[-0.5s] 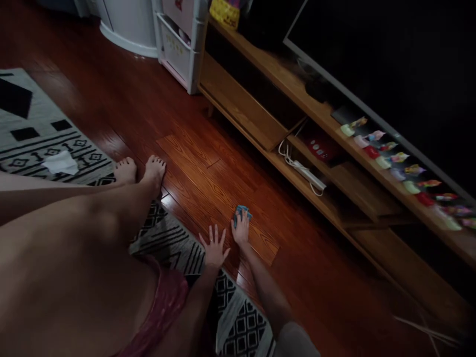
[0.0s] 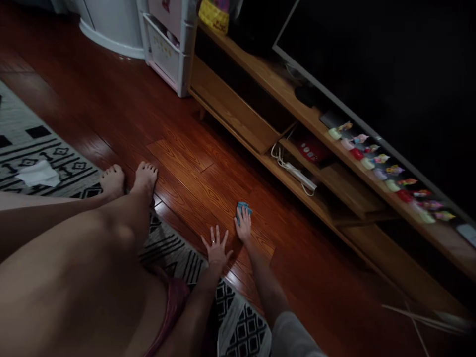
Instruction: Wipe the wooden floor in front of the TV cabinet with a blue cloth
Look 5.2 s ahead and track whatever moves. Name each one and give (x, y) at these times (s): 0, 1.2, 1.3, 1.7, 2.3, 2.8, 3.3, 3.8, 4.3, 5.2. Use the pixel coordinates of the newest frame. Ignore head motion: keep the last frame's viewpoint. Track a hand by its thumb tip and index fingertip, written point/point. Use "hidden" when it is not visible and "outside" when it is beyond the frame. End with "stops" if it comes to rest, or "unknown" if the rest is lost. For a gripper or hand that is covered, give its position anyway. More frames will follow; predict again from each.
blue cloth: (243, 212) (284, 295) (284, 300) (260, 285) (252, 288) (268, 299) (284, 302) (266, 276) (255, 287) (257, 265)
left hand: (232, 251)/(228, 230) (229, 285)/(235, 263) (229, 294)/(236, 270) (223, 298)/(234, 276) (223, 299)/(234, 276) (223, 297)/(234, 275) (223, 298)/(233, 275) (223, 298)/(233, 275) (225, 300)/(234, 276) (222, 296)/(234, 278)
right hand: (235, 218)/(237, 208) (274, 291)/(278, 282) (274, 295)/(278, 287) (250, 293)/(252, 278) (242, 300)/(244, 279) (262, 306)/(261, 290) (275, 303)/(276, 289) (258, 282)/(260, 267) (245, 296)/(247, 276) (249, 271)/(251, 257)

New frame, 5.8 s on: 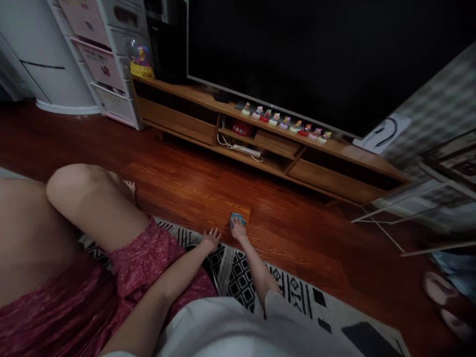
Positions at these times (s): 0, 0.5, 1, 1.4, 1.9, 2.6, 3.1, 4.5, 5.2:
blue cloth: (238, 221) (231, 244) (233, 232) (238, 227) (238, 242) (244, 245) (248, 229) (247, 233) (240, 236)
right hand: (234, 229)/(231, 219) (230, 257)/(224, 242) (231, 245)/(226, 232) (233, 237)/(231, 224) (236, 257)/(231, 242) (239, 259)/(237, 243) (244, 237)/(242, 227) (240, 240)/(240, 230) (234, 246)/(235, 233)

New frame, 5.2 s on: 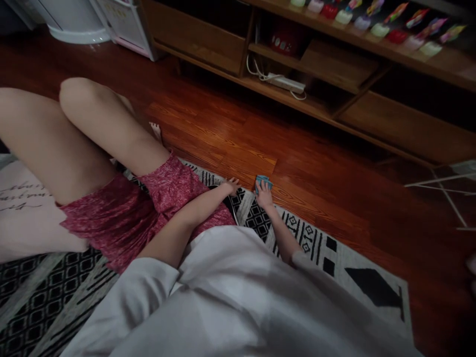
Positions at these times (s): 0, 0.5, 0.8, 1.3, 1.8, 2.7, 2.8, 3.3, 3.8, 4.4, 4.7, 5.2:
blue cloth: (263, 184) (269, 174) (257, 191) (257, 182) (276, 177) (264, 183) (261, 194) (265, 172) (256, 181) (255, 173) (228, 150) (237, 166)
left hand: (237, 198)/(243, 186) (236, 198)/(243, 186) (238, 199)/(243, 187) (238, 198)/(243, 187) (238, 199)/(244, 187) (237, 199)/(243, 187) (238, 199)/(243, 187) (238, 196)/(244, 184) (247, 201)/(258, 186) (254, 185)/(263, 181) (230, 160)/(236, 156) (239, 173)/(246, 170)
right hand: (255, 192)/(257, 182) (259, 177)/(265, 169) (248, 200)/(250, 189) (247, 188)/(250, 178) (264, 179)/(272, 172) (255, 190)/(259, 181) (252, 203)/(255, 191) (251, 174)/(257, 169) (281, 191)/(282, 181) (283, 182)/(288, 175) stops

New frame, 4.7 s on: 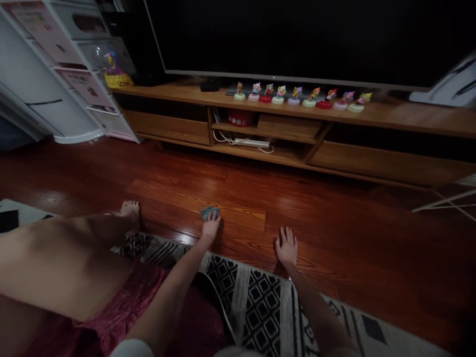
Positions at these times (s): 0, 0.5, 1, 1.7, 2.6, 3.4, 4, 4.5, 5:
blue cloth: (211, 214) (224, 231) (194, 224) (217, 224) (201, 223) (189, 220) (240, 231) (226, 227) (213, 223)
left hand: (214, 225)/(221, 218) (226, 239)/(234, 232) (200, 228)/(203, 217) (217, 232)/(224, 223) (205, 227)/(209, 219) (193, 224)/(195, 216) (241, 241)/(249, 235) (229, 238)/(235, 228) (214, 229)/(220, 221)

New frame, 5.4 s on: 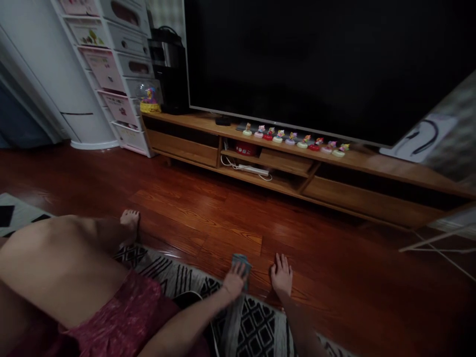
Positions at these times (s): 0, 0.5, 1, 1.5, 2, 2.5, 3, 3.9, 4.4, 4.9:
blue cloth: (240, 266) (198, 237) (258, 285) (194, 238) (221, 240) (181, 216) (234, 216) (258, 246) (187, 219) (247, 266)
left hand: (240, 283)/(249, 277) (197, 245)/(204, 235) (253, 304)/(264, 302) (197, 247)/(200, 236) (217, 250)/(228, 244) (185, 224)/(186, 215) (230, 226)/(238, 218) (256, 262)/(263, 250) (192, 227)/(193, 218) (242, 285)/(253, 272)

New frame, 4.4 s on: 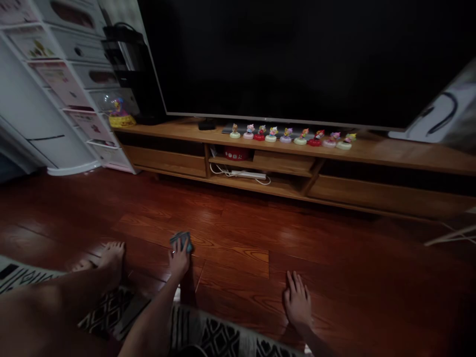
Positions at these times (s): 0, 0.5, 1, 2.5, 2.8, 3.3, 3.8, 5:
blue cloth: (181, 243) (254, 292) (180, 257) (209, 259) (239, 278) (203, 260) (268, 309) (210, 264)
left hand: (187, 252)/(187, 240) (251, 318)/(262, 300) (185, 266)/(187, 254) (210, 274)/(216, 259) (240, 297)/(247, 282) (207, 271)/(211, 258) (267, 327)/(275, 318) (212, 276)/(217, 262)

